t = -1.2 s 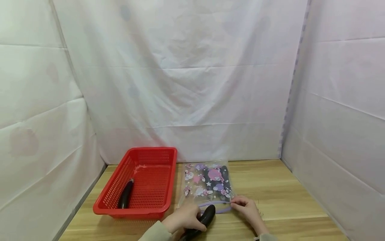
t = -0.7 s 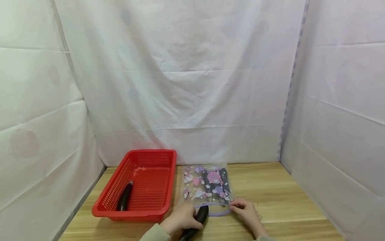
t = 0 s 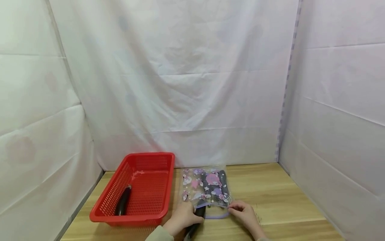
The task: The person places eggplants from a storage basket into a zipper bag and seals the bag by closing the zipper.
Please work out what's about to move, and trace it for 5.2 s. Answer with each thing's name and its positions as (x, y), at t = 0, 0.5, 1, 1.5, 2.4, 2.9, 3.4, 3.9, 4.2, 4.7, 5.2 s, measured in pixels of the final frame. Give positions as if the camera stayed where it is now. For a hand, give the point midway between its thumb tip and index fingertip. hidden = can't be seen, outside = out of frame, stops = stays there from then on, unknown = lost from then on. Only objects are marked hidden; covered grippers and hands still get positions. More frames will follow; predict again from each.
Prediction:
dark purple eggplant: (197, 220) (197, 216) (197, 215) (199, 214) (200, 212) (201, 207) (201, 202) (201, 197) (201, 196) (201, 192) (201, 190)
left hand: (197, 222) (198, 217) (199, 215) (200, 221) (197, 229) (198, 222) (197, 216) (198, 216) (198, 212) (197, 209) (200, 210)

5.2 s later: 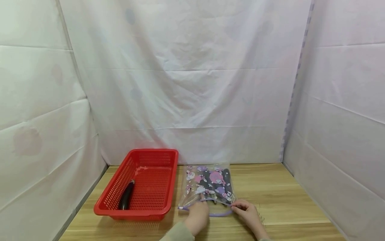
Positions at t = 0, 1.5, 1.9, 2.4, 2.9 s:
left hand: (202, 208) (206, 223) (182, 187) (151, 173) (138, 175)

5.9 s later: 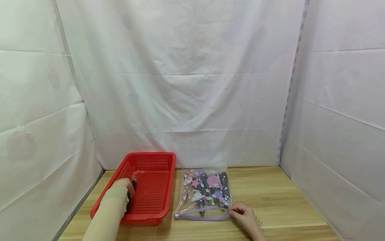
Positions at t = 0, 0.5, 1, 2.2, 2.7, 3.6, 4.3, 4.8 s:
dark purple eggplant: (128, 197) (130, 193) hidden (141, 182) (145, 183) (155, 190) (163, 197) (170, 211)

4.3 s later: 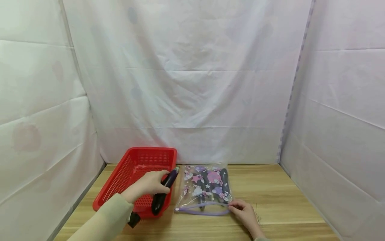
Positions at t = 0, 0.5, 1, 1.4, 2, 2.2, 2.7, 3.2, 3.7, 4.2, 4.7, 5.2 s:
dark purple eggplant: (164, 191) (171, 205) (179, 222) (182, 226) (185, 226) (186, 225) (188, 221) (191, 218) (192, 216) (194, 211) (194, 200) (193, 190)
left hand: (170, 184) (179, 197) (187, 216) (187, 227) (190, 224) (190, 219) (193, 207) (195, 207) (193, 228) (196, 224) (197, 214) (198, 204)

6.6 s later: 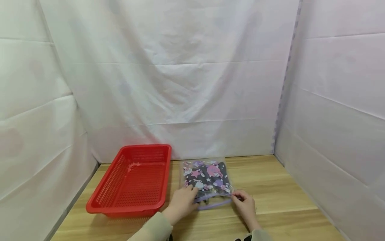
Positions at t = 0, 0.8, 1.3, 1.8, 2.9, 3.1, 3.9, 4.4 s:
left hand: (196, 202) (184, 202) (183, 202) (181, 202) (181, 206) (181, 205) stops
right hand: (232, 197) (233, 198) (232, 194) (190, 204) (184, 207) (184, 206) (187, 205) (187, 205)

